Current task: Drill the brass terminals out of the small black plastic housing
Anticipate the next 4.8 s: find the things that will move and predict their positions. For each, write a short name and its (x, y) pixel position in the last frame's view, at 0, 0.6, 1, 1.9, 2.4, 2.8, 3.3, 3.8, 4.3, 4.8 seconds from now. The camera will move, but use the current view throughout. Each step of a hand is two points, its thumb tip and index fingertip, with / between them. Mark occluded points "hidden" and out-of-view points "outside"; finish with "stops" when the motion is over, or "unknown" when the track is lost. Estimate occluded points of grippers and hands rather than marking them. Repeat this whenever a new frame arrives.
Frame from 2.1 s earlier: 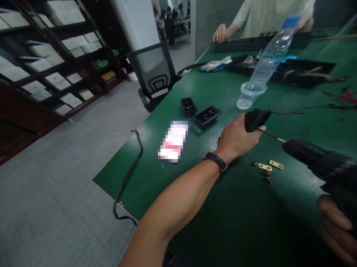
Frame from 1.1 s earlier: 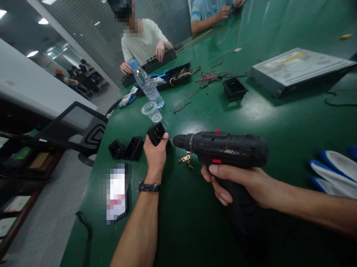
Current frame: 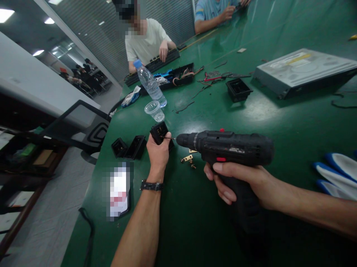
black cordless drill: (235, 154) (235, 153) (235, 153) (232, 152) (232, 151) (232, 156) (232, 157) (232, 160) (234, 158) (232, 161)
right hand: (216, 166)/(211, 178) (217, 166)/(211, 176) (217, 166)/(211, 178) (218, 163)/(211, 175) (218, 161)/(211, 173) (216, 167)/(209, 177) (215, 169)/(208, 179) (215, 171)/(207, 181) (216, 172)/(206, 178) (214, 178)/(204, 184)

